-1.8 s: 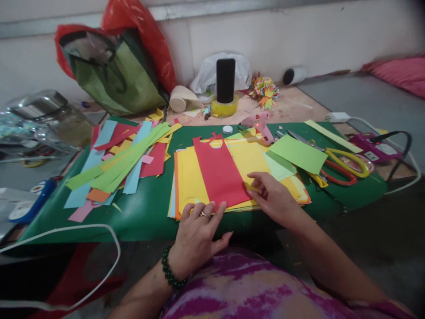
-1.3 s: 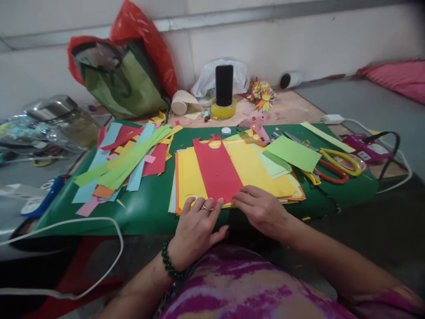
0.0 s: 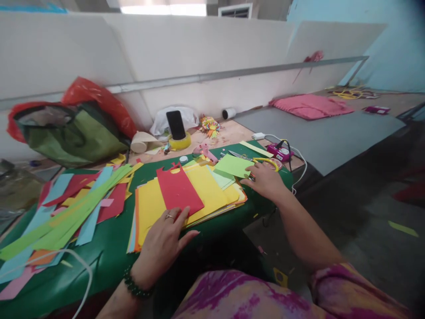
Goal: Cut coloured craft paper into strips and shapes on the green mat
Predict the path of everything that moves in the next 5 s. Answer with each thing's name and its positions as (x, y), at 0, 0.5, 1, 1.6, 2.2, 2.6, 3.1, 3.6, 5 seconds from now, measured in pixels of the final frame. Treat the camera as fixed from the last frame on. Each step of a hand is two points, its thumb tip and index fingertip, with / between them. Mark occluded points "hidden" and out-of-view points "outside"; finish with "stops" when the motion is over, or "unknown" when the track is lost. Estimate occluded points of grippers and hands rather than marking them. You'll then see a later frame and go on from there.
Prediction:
yellow and black utility knife: (245, 178) (242, 175) (262, 185) (226, 199) (232, 209) (229, 207) (228, 211) (222, 216) (207, 225)
left hand: (195, 228)/(191, 212) (197, 231)/(194, 214) (188, 216)/(188, 206) (188, 218)/(185, 215) (188, 211)/(190, 200) (208, 234)/(200, 203) (209, 235)/(201, 202) (209, 235)/(200, 203) (192, 256)/(184, 208)
right hand: (244, 178)/(246, 172) (245, 176)/(251, 173) (270, 193)/(273, 188) (240, 206)/(236, 201) (241, 213)/(239, 207) (241, 208)/(235, 202) (242, 214)/(235, 207) (236, 219)/(229, 211) (222, 228)/(216, 220)

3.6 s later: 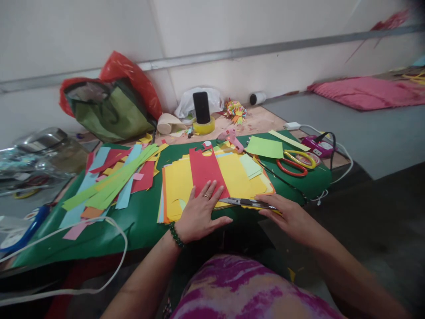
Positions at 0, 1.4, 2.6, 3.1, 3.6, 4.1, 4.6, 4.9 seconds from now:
yellow and black utility knife: (248, 204) (232, 210) (235, 219) (238, 173) (258, 166) hidden hidden hidden
small red paper strip: hidden hidden hidden (209, 198) (207, 180) (190, 160) (194, 159) (195, 160)
left hand: (233, 220)/(223, 188) (216, 236)/(207, 190) (206, 222)/(207, 195) (204, 201)/(199, 197) (203, 183)/(199, 183) (191, 156)/(186, 158) (195, 157)/(196, 167) (199, 159)/(195, 168)
right hand: (263, 209)/(254, 201) (246, 216)/(239, 207) (251, 219)/(243, 211) (244, 179)/(248, 170) (213, 176)/(209, 164) (196, 165)/(194, 166) (199, 159)/(203, 164) (200, 160)/(203, 166)

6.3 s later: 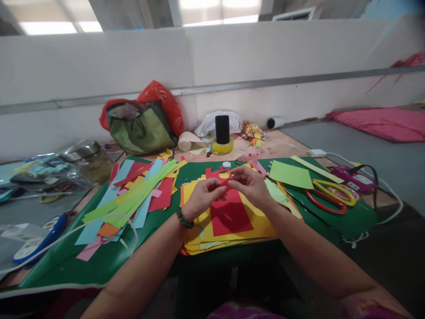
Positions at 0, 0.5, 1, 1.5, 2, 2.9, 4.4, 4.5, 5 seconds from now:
left hand: (232, 187)/(224, 191) (231, 187)/(224, 192) (230, 187)/(221, 189) (227, 188)/(218, 189) (229, 189)/(221, 192) (222, 189)/(226, 182) (222, 188)/(222, 186) stops
right hand: (227, 182)/(230, 175) (226, 182)/(230, 176) (228, 181)/(232, 174) (225, 188)/(228, 179) (225, 188)/(231, 185) (229, 187)/(228, 181) stops

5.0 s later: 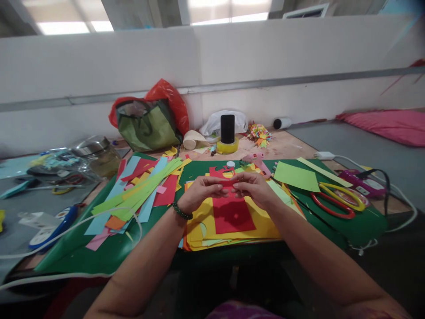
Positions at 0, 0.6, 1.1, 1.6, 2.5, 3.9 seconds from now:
left hand: (227, 187)/(226, 186) (225, 188)/(230, 182) (227, 183)/(226, 189) (228, 189)/(227, 191) (230, 193)/(227, 193) (233, 193)/(224, 197)
right hand: (232, 187)/(230, 181) (232, 187)/(231, 183) (231, 187)/(230, 187) (231, 190)/(228, 191) (227, 189)/(231, 192) (225, 189)/(231, 189)

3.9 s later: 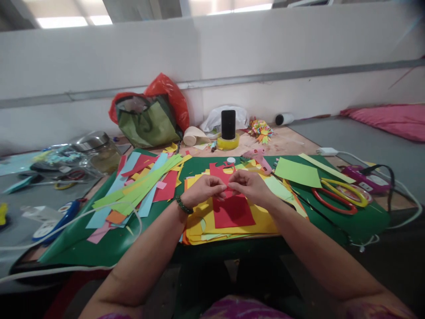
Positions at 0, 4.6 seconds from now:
large scissors with red and yellow handles: (330, 192) outside
left hand: (232, 188)/(224, 192) (239, 197)/(231, 201)
right hand: (224, 185)/(230, 184) (396, 291)/(362, 238)

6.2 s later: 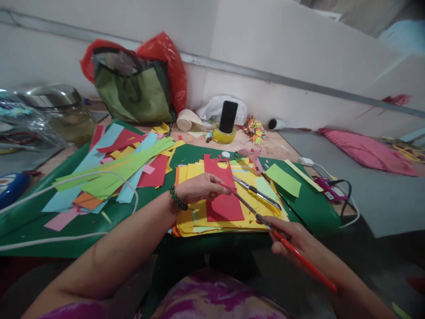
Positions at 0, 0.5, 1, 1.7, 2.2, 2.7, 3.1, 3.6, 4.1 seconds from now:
large scissors with red and yellow handles: (276, 234) (275, 234) (275, 233) (273, 233) (286, 207) (257, 184) (260, 183) (266, 188) (254, 186)
small red paper strip: (226, 187) (227, 186) (227, 187) (224, 186) (226, 181) (231, 183) (231, 177) (236, 182) (231, 189)
left hand: (232, 193)/(227, 197) (231, 193)/(229, 197) (232, 191)/(228, 195) (232, 192)/(227, 195) (233, 190)/(229, 190) (236, 194)/(237, 185) (237, 180)/(235, 182) (242, 190)/(236, 192) (239, 188)/(226, 200)
right hand: (267, 245)/(252, 223) (269, 244)/(253, 222) (269, 241)/(255, 229) (263, 240)/(257, 236) (268, 208)/(265, 196) (235, 191)/(238, 176) (245, 184)/(244, 177) (245, 186)/(250, 177) (241, 193)/(240, 177)

